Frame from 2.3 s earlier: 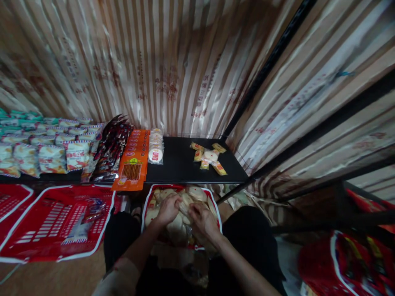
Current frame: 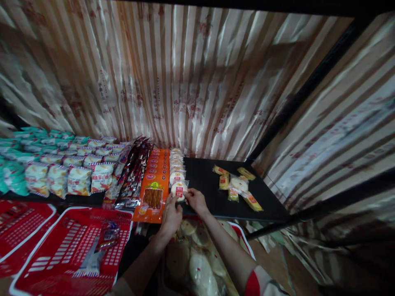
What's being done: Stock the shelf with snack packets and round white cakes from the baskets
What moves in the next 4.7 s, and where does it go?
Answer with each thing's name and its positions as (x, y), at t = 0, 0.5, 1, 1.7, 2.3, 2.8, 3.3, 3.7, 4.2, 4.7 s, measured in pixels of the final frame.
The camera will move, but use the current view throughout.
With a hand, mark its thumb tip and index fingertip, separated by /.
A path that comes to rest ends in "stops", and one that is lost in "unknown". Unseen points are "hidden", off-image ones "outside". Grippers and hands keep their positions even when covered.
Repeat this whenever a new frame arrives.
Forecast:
round white cake in clear wrapper with red label: hidden hidden hidden hidden hidden hidden (269, 273) outside outside outside
left hand: (178, 206)/(180, 197) (180, 207)/(182, 197) (181, 205)/(181, 193) (192, 220)/(198, 220) (204, 261)/(199, 244) (209, 258)/(213, 255) (214, 274)/(219, 269) outside outside outside
right hand: (184, 192)/(183, 194) (183, 188)/(182, 189) (183, 186)/(185, 186) (202, 213)/(199, 211) (242, 256)/(241, 243) (248, 259)/(242, 251) (263, 270)/(255, 265) (276, 291)/(266, 285) outside outside

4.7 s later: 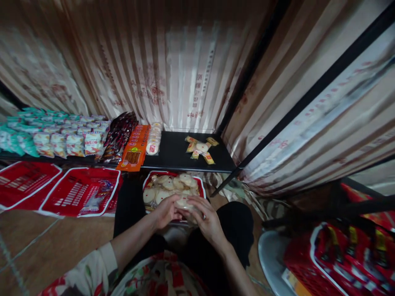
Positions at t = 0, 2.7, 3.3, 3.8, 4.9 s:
round white cake in clear wrapper with red label: (186, 206) (168, 130) stops
round white cake in clear wrapper with red label: (202, 147) (202, 147) (202, 146) (200, 144) (180, 138)
left hand: (182, 196)/(187, 200) (171, 131)/(172, 131) unknown
right hand: (191, 209)/(186, 203) (173, 131)/(173, 131) (196, 148)/(195, 144) (202, 145)/(199, 146) (182, 138)/(182, 139)

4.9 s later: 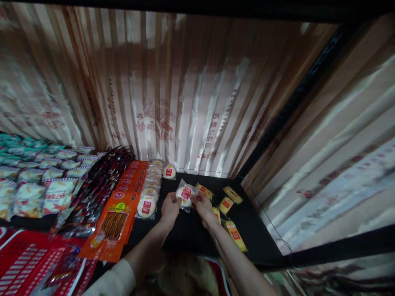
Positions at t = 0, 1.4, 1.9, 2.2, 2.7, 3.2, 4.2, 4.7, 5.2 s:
round white cake in clear wrapper with red label: (186, 194) (169, 177) stops
left hand: (179, 198)/(178, 195) (173, 195)/(170, 183) (173, 195)/(171, 183) (173, 197)/(171, 183) (174, 194)/(172, 182) (177, 195)/(180, 188) outside outside outside
right hand: (190, 195)/(190, 196) (173, 177)/(173, 177) (175, 177)/(176, 175) (175, 176)/(175, 176) (172, 175)/(175, 176) (186, 190)/(183, 186) outside outside outside

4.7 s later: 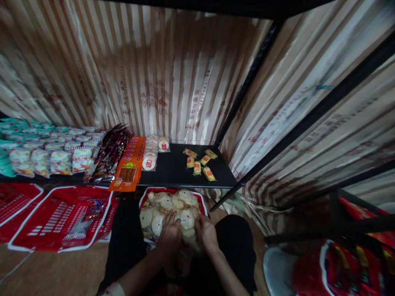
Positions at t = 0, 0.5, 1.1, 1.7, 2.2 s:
round white cake in clear wrapper with red label: (197, 217) (197, 211) (191, 224) (179, 201) (176, 178)
left hand: (177, 229)/(181, 223) (177, 228)/(182, 218) (186, 220)/(186, 216) (175, 200)/(175, 201) (170, 181)/(170, 177)
right hand: (198, 221)/(195, 222) (205, 210)/(204, 213) (203, 211)/(203, 210) (186, 200)/(186, 201) (181, 178)/(182, 178)

